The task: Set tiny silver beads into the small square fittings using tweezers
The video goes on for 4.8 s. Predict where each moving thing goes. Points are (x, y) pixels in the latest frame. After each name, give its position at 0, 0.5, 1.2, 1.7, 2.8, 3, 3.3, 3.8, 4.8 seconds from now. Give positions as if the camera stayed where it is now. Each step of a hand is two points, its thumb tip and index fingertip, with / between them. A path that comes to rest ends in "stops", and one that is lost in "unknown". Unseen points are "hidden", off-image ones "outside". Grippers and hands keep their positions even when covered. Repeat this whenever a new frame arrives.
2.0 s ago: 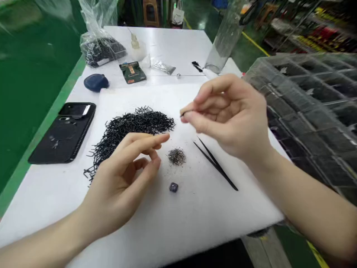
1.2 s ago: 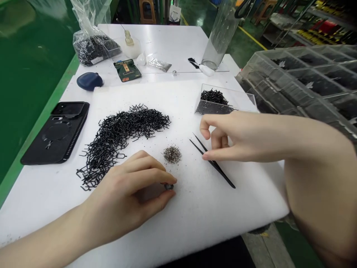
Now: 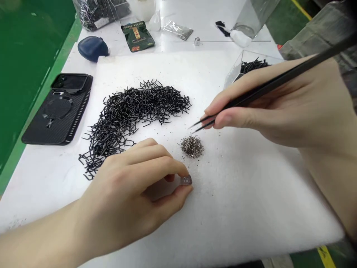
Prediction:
black tweezers: (273, 83) (263, 93) (261, 90) (267, 93) (268, 92) (269, 94) (267, 93) (269, 91) (237, 141)
right hand: (191, 122)/(209, 117) (187, 145)/(207, 139) (197, 131)/(211, 134) (203, 134)/(207, 138) (202, 138)/(203, 138) (202, 139)/(203, 138) (203, 138)/(205, 134) (204, 135)/(210, 136) (198, 178)/(199, 180)

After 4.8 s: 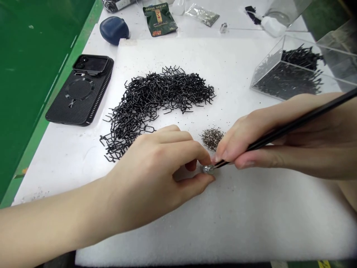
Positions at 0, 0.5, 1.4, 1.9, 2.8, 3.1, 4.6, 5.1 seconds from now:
black tweezers: (287, 128) (285, 123) (320, 79) (314, 96) (285, 130) (284, 130) (283, 130) (286, 126)
left hand: (201, 166)/(206, 171) (202, 166)/(207, 171) (193, 166)/(203, 172) (198, 164)/(205, 170) (203, 168)/(208, 169) stops
right hand: (224, 168)/(229, 169) (225, 167)/(227, 160) (227, 129)/(229, 135) (236, 134)/(242, 138) (221, 167)/(225, 168) (224, 173)/(229, 172) (224, 172)/(227, 168) (226, 163)/(231, 164)

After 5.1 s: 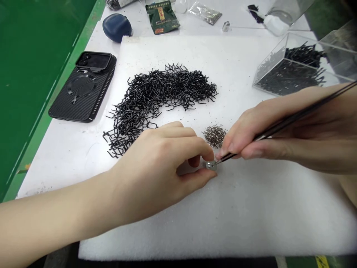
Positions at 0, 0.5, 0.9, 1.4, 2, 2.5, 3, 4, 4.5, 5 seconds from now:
black tweezers: (289, 121) (310, 104) (309, 107) (298, 119) (293, 121) (294, 121) (296, 120) (350, 142) (282, 141) (282, 141)
left hand: (206, 164)/(208, 166) (203, 163)/(207, 168) (203, 163)/(206, 168) (206, 163)/(207, 168) (203, 163)/(208, 166) (203, 163)/(208, 168) (202, 164)/(208, 166) (197, 163)/(204, 166) (201, 165)/(204, 167) (206, 168)/(207, 167)
right hand: (228, 159)/(233, 159) (232, 145)/(235, 150) (230, 150)/(232, 152) (225, 161)/(236, 167) (228, 168)/(232, 163) (225, 161)/(231, 162) (228, 168)/(233, 168) (287, 117)/(265, 126) (276, 89)/(253, 100) (201, 83)/(196, 92)

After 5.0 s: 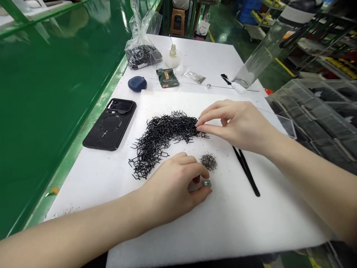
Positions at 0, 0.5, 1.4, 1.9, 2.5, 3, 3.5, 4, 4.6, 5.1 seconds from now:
small square metal fitting: (206, 183) (206, 184) (206, 165) (204, 156) (205, 150) (206, 150) (205, 152) (206, 153) (210, 156) (208, 157)
thin bent black piece: hidden (212, 111) (225, 143) (221, 148) (218, 148) (218, 149) (217, 151) (216, 153) (220, 158) (220, 157)
left hand: (205, 186)/(206, 186) (204, 185)/(206, 187) (210, 175)/(217, 165) (213, 174)/(210, 149) (224, 160)/(210, 145) (225, 158)/(211, 147) (220, 164)/(209, 147) (223, 167)/(207, 149) (229, 171)/(211, 155) (225, 172)/(208, 153)
right hand: (198, 126)/(195, 131) (209, 116)/(210, 116) (213, 150)/(224, 150) (215, 153)/(225, 152) (213, 150)/(218, 143) (213, 154)/(230, 140) (212, 155)/(234, 145) (213, 156)/(232, 149) (215, 157)/(231, 158) (216, 159)/(232, 159)

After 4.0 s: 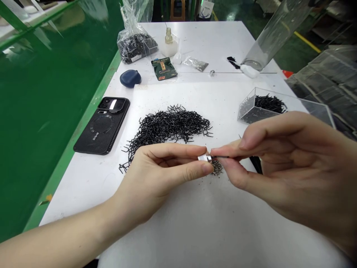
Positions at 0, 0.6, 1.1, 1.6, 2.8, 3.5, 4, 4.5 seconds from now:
small square metal fitting: (205, 159) (209, 165) (207, 165) (206, 163) (211, 201) stops
thin bent black piece: (220, 157) (224, 164) (224, 163) (222, 161) (233, 140) (233, 139) (239, 140) (238, 137)
left hand: (229, 177)/(207, 153) (237, 184)/(211, 162) (231, 185)/(207, 159) (232, 189)/(211, 159) (229, 206)/(235, 165) (202, 191)/(255, 150) (195, 180)/(265, 153) (196, 198)/(261, 148)
right hand: (217, 160)/(242, 154) (219, 162)/(240, 166) (221, 163)/(242, 170) (218, 163)/(238, 162) (224, 141)/(239, 131) (222, 142)/(244, 130) (223, 144)/(251, 139) (222, 144)/(253, 141)

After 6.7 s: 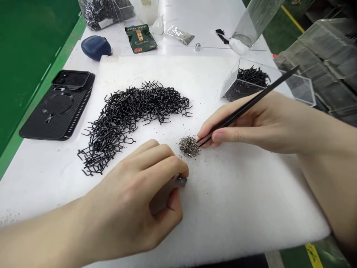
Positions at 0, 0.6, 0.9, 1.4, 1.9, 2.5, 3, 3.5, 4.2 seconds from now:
black tweezers: (248, 106) (251, 107) (252, 103) (243, 122) (239, 130) (237, 124) (237, 126) (238, 129) (237, 131)
left hand: (171, 181)/(184, 188) (173, 174)/(184, 182) (174, 170)/(184, 176) (182, 170)/(191, 163) (174, 171)/(184, 172) (174, 171)/(184, 173) (175, 172)/(184, 175) (173, 170)/(182, 174) (174, 173)/(181, 177)
right hand: (203, 143)/(199, 141) (200, 152)/(195, 145) (203, 144)/(199, 142) (193, 169)/(188, 172) (196, 173)/(188, 172) (194, 167)/(188, 170) (194, 168)/(189, 173) (198, 174)/(190, 174) (198, 174)/(189, 175)

